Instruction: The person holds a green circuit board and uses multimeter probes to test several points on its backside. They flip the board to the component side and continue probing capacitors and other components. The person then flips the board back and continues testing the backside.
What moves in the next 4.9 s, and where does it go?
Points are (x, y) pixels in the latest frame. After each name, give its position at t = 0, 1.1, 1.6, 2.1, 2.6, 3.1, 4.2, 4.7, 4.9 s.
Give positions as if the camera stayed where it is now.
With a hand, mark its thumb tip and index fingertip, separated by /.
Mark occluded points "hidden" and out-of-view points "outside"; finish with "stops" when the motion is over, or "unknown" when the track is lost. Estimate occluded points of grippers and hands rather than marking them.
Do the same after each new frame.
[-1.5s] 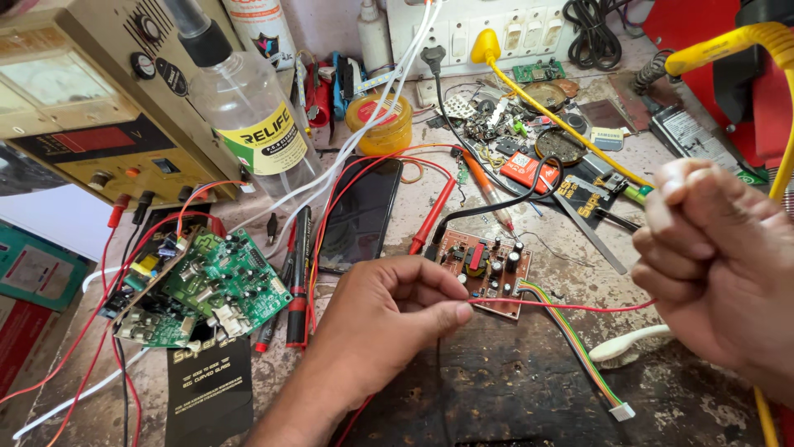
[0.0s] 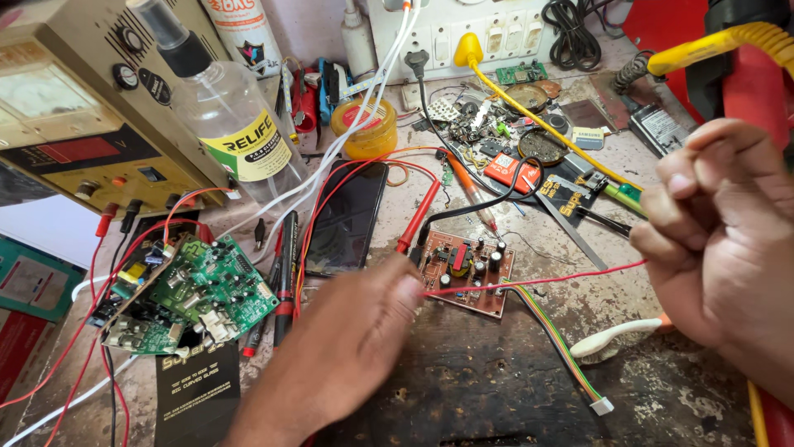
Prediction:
green and brown circuit board with ribbon cable: (465, 273) (471, 274) (480, 269) stops
thin red test wire: (533, 282) (509, 348) (529, 349) (525, 349) (530, 348) (523, 346) (520, 364) (526, 364) (527, 365)
left hand: (416, 289)/(406, 304) (444, 310)/(460, 279) (461, 312)/(475, 281) (465, 307)/(479, 276) (463, 311)/(478, 273) (488, 306)/(491, 280) (463, 290)/(478, 278) (459, 304)/(478, 280) (461, 303)/(480, 281)
right hand: (711, 150)/(705, 157) (539, 306)/(518, 287) (544, 304)/(516, 285) (541, 302)/(513, 283) (538, 300)/(518, 281) (532, 305)/(519, 278) (532, 294)/(518, 274) stops

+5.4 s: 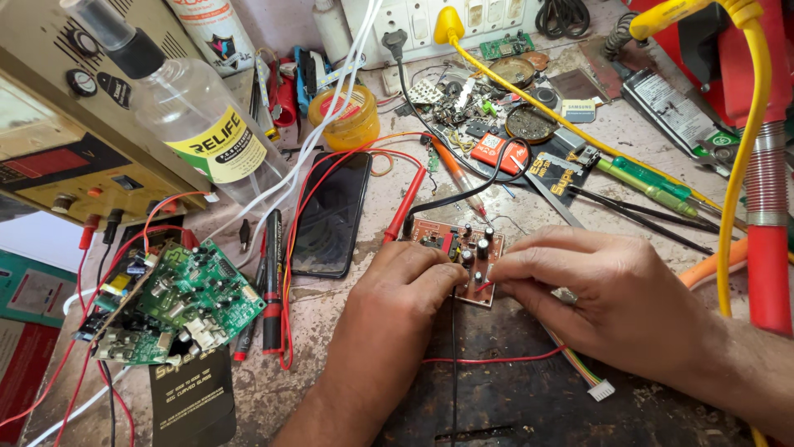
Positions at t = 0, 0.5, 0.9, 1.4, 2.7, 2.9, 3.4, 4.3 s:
green and brown circuit board with ribbon cable: (457, 261) (449, 261) (441, 264) (437, 268) stops
thin red test wire: (509, 360) (497, 363) (484, 368) (478, 372) stops
thin black test wire: (454, 366) (452, 372) (448, 381) (444, 384) (442, 389) stops
left hand: (442, 297)/(460, 273) (438, 300)/(455, 274) (433, 303)/(449, 277) (428, 302)/(444, 282) (428, 302)/(439, 288) stops
right hand: (513, 293)/(499, 273) (494, 295)/(480, 269) (483, 303)/(469, 278) (479, 310)/(461, 283) stops

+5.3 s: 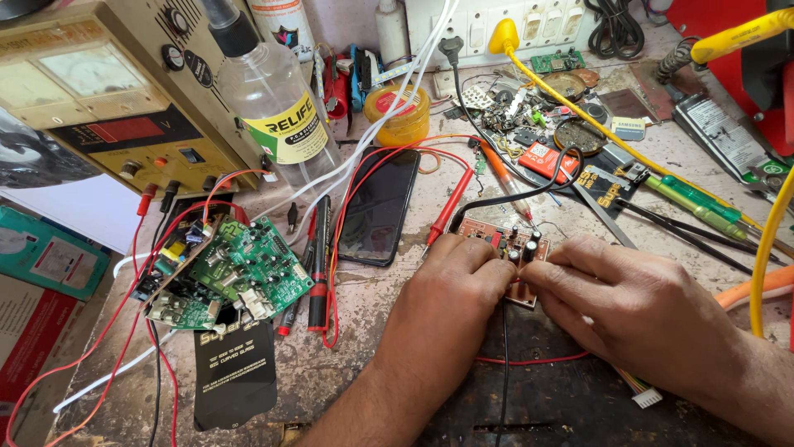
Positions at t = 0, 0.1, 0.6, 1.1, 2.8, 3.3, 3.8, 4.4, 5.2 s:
thin red test wire: (541, 361) (541, 361) (542, 361) (542, 361) (541, 362) (541, 362) (539, 361) (539, 370) (524, 378)
thin black test wire: (506, 370) (506, 370) (506, 370) (507, 369) (507, 371) (507, 371) (506, 370) (502, 356) (464, 326)
left hand: (494, 290)/(504, 277) (495, 290)/(505, 277) (495, 290)/(506, 278) (496, 291)/(506, 279) (493, 290)/(502, 280) (495, 290)/(503, 281) (496, 290)/(507, 278) (491, 290)/(512, 272) (466, 214)/(469, 201)
right hand: (545, 305)/(527, 274) (544, 305)/(526, 273) (543, 305)/(523, 271) (543, 307)/(524, 274) (542, 307)/(523, 274) (543, 307)/(523, 273) (548, 308)/(527, 277) (556, 290)/(549, 261) (550, 294)/(548, 263)

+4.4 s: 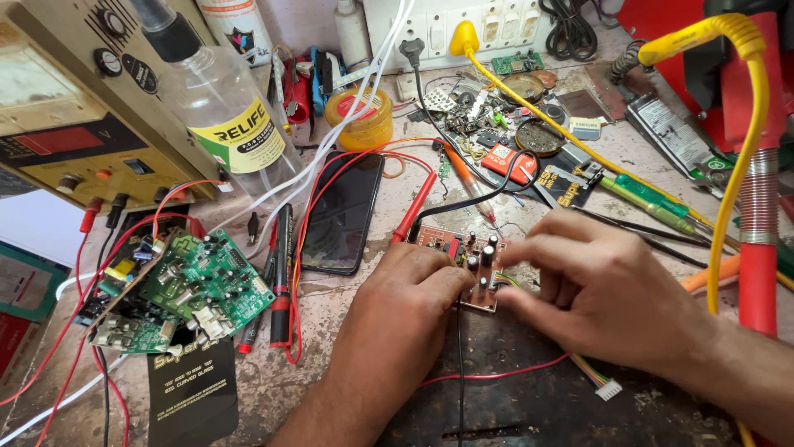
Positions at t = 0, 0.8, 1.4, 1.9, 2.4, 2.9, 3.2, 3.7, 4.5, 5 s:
green and brown circuit board with ribbon cable: (460, 266) (462, 267) (463, 264) (451, 261) (457, 263) (461, 261) (483, 257) (463, 257) (454, 265) (467, 256)
thin red test wire: (502, 375) (488, 384) (488, 384) (488, 384) (488, 384) (509, 388) (561, 385) (547, 386) (541, 389) (545, 380)
thin black test wire: (460, 366) (421, 338) (420, 335) (404, 317) (417, 323) (381, 327) (352, 325) (339, 318) (345, 319) (444, 395)
left hand: (449, 299)/(469, 280) (421, 222)/(422, 210) (415, 227)/(420, 213) (400, 224)/(400, 213) (410, 225)/(418, 214) (398, 218)/(389, 211) (378, 214)/(364, 207) (355, 200)/(341, 197) (377, 215)/(362, 212) (450, 340)/(451, 336)
right hand: (514, 295)/(507, 266) (508, 299)/(505, 268) (512, 298)/(507, 264) (502, 293)/(497, 260) (501, 294)/(499, 261) (529, 266)/(521, 250) (550, 246)/(534, 249) (527, 252)/(520, 255) (520, 265)/(511, 237) (528, 252)/(532, 250)

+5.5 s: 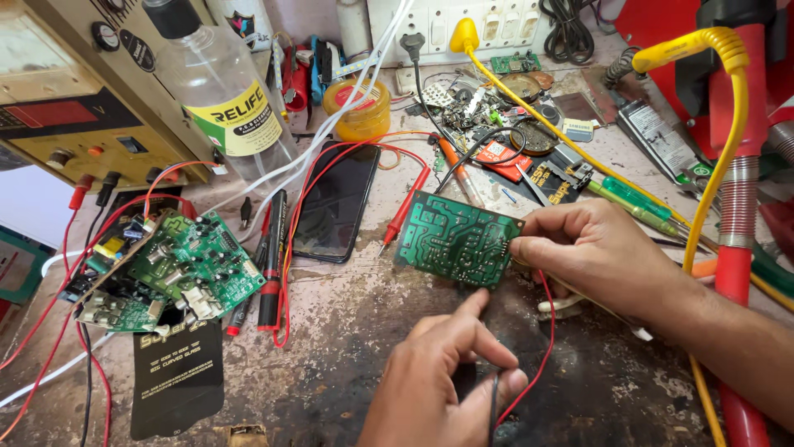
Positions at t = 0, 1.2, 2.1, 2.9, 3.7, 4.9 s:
green and brown circuit board with ribbon cable: (459, 240) (499, 179) (490, 179) (489, 182) stops
thin red test wire: (546, 358) (573, 354) (579, 351) (581, 352) (553, 343) (584, 342)
thin black test wire: (494, 407) (480, 322) (453, 310) (456, 310) stops
left hand: (514, 387)/(501, 365) (519, 268)/(511, 259) (489, 250)/(480, 242) (493, 249)/(485, 243) (487, 247)/(478, 244) (483, 245)/(470, 242)
right hand: (514, 249)/(521, 267) (560, 218)/(552, 227) (536, 229)/(535, 255) (533, 231)/(533, 260) (581, 230)/(562, 221) (538, 250)/(538, 231)

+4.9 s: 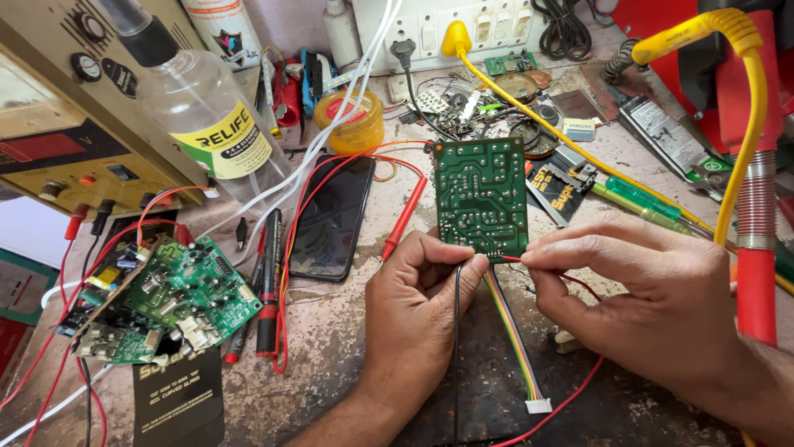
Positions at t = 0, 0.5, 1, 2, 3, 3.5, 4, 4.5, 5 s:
right hand: (539, 271)/(537, 252) (527, 275)/(523, 253) (528, 279)/(522, 255) (532, 275)/(530, 254) (522, 276)/(518, 254) (530, 277)/(527, 258) (528, 275)/(525, 253) stops

